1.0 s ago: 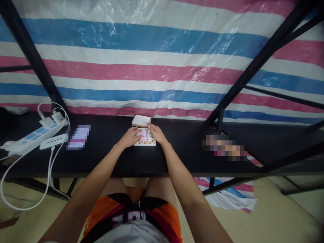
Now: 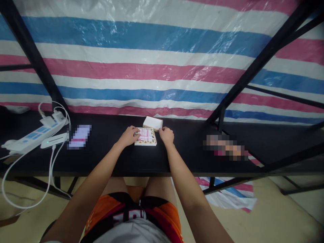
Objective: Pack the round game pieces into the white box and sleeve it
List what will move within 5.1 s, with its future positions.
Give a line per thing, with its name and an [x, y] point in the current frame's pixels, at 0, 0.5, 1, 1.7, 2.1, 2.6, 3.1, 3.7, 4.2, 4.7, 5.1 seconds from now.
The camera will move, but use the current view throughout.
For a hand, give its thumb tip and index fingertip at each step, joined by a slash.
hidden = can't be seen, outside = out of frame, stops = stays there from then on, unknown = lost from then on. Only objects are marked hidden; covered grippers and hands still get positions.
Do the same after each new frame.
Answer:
yellow printed box lid with white inside: [153, 124] [151, 123] [153, 121] [148, 127] [145, 132] [144, 137] [144, 136] [144, 129] [143, 127] [145, 126] [145, 123]
left hand: [139, 135]/[140, 132] [140, 136]/[141, 132] [140, 136]/[141, 133] [135, 129]/[138, 130] [133, 124]/[134, 132] [141, 133]/[136, 131] [142, 135]/[136, 134] [141, 130]/[136, 122] [140, 131]/[136, 125] stops
right hand: [160, 129]/[161, 130] [159, 130]/[161, 123] [161, 129]/[163, 121] [157, 130]/[155, 126] [158, 132]/[152, 129] [154, 129]/[152, 129] [149, 130]/[153, 132] [148, 129]/[150, 125] [147, 132]/[148, 129] [149, 130]/[150, 126] [148, 128]/[152, 126]

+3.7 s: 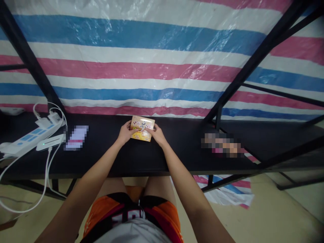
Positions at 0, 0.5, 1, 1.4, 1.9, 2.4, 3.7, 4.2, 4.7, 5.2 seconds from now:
white box of round game pieces: hidden hidden hidden hidden [142, 126] [143, 126] [143, 125] [136, 118] hidden hidden
yellow printed box lid with white inside: [142, 128] [141, 127] [143, 126] [143, 123] [144, 126] [142, 126] [142, 125] [134, 118] [143, 124] [141, 129]
left hand: [139, 130]/[134, 122] [138, 131]/[134, 125] [138, 129]/[134, 125] [137, 128]/[133, 126] [145, 138]/[146, 128] [138, 128]/[136, 123] [140, 130]/[135, 121] [134, 125]/[129, 119] [143, 137]/[143, 125] [136, 128]/[134, 125]
right hand: [146, 129]/[148, 125] [145, 131]/[146, 128] [147, 129]/[148, 125] [146, 128]/[150, 125] [142, 131]/[142, 131] [151, 126]/[148, 126] [152, 125]/[149, 127] [145, 128]/[145, 124] [142, 130]/[141, 127] [148, 126]/[147, 127]

